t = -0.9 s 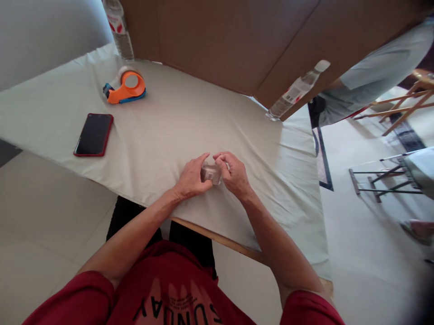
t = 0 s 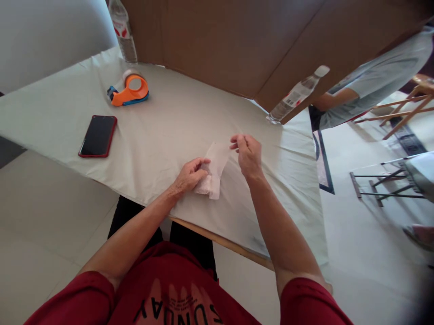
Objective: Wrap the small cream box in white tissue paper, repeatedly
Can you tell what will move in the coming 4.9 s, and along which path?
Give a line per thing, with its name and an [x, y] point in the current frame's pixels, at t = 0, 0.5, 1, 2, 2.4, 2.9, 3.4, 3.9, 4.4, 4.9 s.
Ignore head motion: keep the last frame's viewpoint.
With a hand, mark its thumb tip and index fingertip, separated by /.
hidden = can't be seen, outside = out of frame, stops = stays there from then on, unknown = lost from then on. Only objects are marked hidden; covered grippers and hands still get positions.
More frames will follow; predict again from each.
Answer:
small cream box: [203, 184] [211, 183] [211, 183] [211, 183] [211, 183] [224, 179] [260, 188] [262, 189] [264, 189] [237, 172]
left hand: [206, 172]/[210, 163] [206, 165]/[211, 159] [199, 160]/[201, 153] [190, 154]/[186, 152] [192, 149]/[190, 144] [189, 194]/[198, 173] [195, 185]/[201, 173] [195, 184]/[202, 173] [204, 206]/[211, 193] [209, 215]/[213, 197]
right hand: [236, 135]/[231, 142] [207, 167]/[215, 166] [233, 157]/[229, 163] [233, 151]/[229, 157] [240, 159]/[238, 155] [226, 187]/[226, 173] [256, 181]/[258, 168] [212, 187]/[214, 170] [255, 190]/[261, 175] [233, 180]/[240, 167]

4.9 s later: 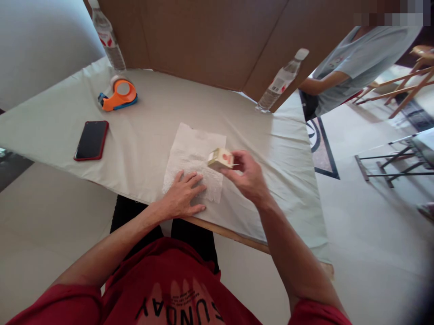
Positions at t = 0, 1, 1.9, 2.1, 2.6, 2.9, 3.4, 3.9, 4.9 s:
small cream box: [221, 160] [195, 166] stops
white tissue paper: [195, 163] [195, 163] [198, 153] [196, 154] [197, 155] [196, 152] [196, 155] [197, 153] [204, 154]
left hand: [203, 206]/[206, 189] [187, 178]/[189, 179] [196, 164]/[191, 167] [196, 165]/[191, 166] [187, 164]/[188, 159] [173, 163]/[170, 157] [178, 165]/[169, 169] [179, 165]/[175, 167] [188, 160]/[187, 162]
right hand: [220, 169]/[226, 156] [203, 183]/[205, 152] [202, 165]/[205, 168] [203, 164]/[206, 165] [196, 172]/[194, 172] [195, 170]/[191, 170] [195, 170]/[191, 170] stops

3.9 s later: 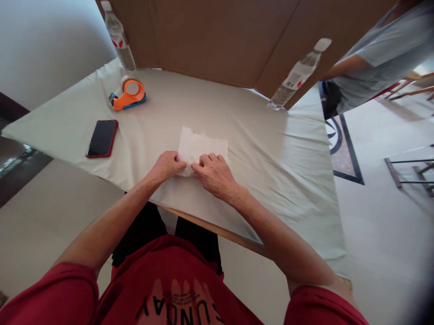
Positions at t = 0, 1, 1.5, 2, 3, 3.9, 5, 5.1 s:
white tissue paper: [202, 153] [208, 154] [212, 157] [213, 158] [206, 154] stops
left hand: [184, 164]/[179, 165] [193, 159]/[191, 161] [199, 167]/[202, 167] [201, 168]/[207, 167] [200, 168]/[208, 154] [205, 167]/[206, 166] [205, 168]/[212, 163] [204, 167]/[210, 165]
right hand: [199, 169]/[197, 171] [197, 167]/[195, 169] [221, 176]/[231, 163] [216, 167]/[228, 150] [205, 171]/[217, 143] [213, 150]/[208, 152] [208, 146]/[215, 147] [209, 144]/[216, 145]

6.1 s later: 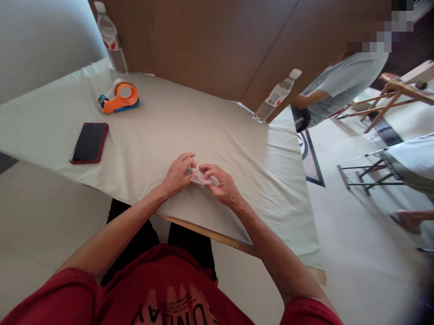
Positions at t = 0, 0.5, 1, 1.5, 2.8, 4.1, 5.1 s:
small cream box: [199, 178] [198, 174] [195, 176] [196, 178] [196, 176] [199, 173] [194, 171]
left hand: [195, 174]/[195, 170] [193, 176]/[196, 168] [196, 173]/[191, 154] [198, 169]/[197, 164] [198, 165]/[196, 162] [199, 167]/[196, 153] [192, 166]/[194, 157]
right hand: [204, 180]/[204, 181] [202, 178]/[205, 176] [199, 164]/[201, 166] [200, 171]/[199, 165] [194, 179]/[192, 169] [200, 159]/[199, 162] [194, 173]/[192, 166]

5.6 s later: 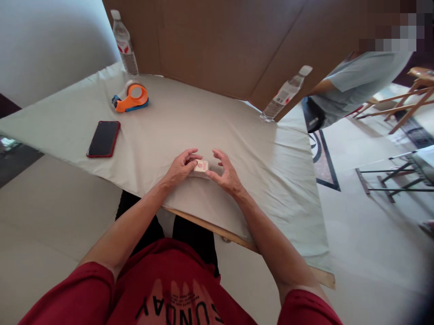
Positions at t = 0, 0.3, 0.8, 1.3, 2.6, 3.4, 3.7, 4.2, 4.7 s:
white tissue paper: [201, 169] [201, 169] [201, 168] [201, 170] [202, 173] [202, 174] [201, 165] [205, 160] [203, 161]
left hand: [198, 163]/[198, 150] [190, 158]/[189, 145] [191, 160]/[191, 150] [194, 163]/[195, 154] [199, 169]/[200, 156] [200, 168]/[200, 155] [200, 171]/[196, 148] [200, 167]/[199, 154] [199, 162]/[201, 161]
right hand: [206, 172]/[211, 150] [208, 170]/[212, 150] [200, 175]/[207, 151] [199, 178]/[205, 155] [203, 163]/[202, 166] [205, 162]/[204, 165] [209, 149]/[208, 153] [221, 133]/[220, 139] [206, 163]/[206, 168]

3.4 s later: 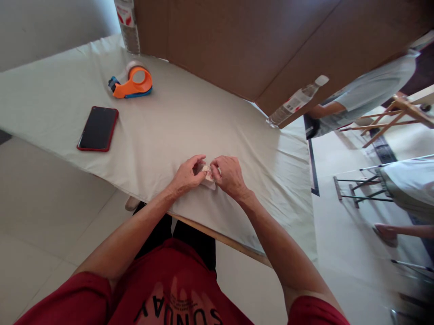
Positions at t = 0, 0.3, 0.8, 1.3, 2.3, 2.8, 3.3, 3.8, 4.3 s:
small cream box: [207, 176] [209, 170] [212, 172] [210, 178] [210, 187] [205, 175] [206, 168] stops
white tissue paper: [207, 178] [209, 169] [212, 163] [212, 165] [216, 167] [213, 163] [205, 165] [211, 164] [206, 167]
left hand: [206, 172]/[206, 157] [206, 175]/[203, 149] [207, 171]/[207, 156] [207, 166]/[208, 163] [201, 159]/[204, 155] [193, 161]/[192, 149] [180, 147]/[184, 141] [192, 157]/[191, 150] [195, 181]/[201, 161]
right hand: [212, 165]/[210, 168] [219, 153]/[217, 157] [231, 135]/[229, 141] [215, 168]/[214, 172] [231, 162]/[231, 164] [230, 162]/[229, 164] [236, 161]/[238, 158] [232, 164]/[223, 159] [205, 180]/[207, 161]

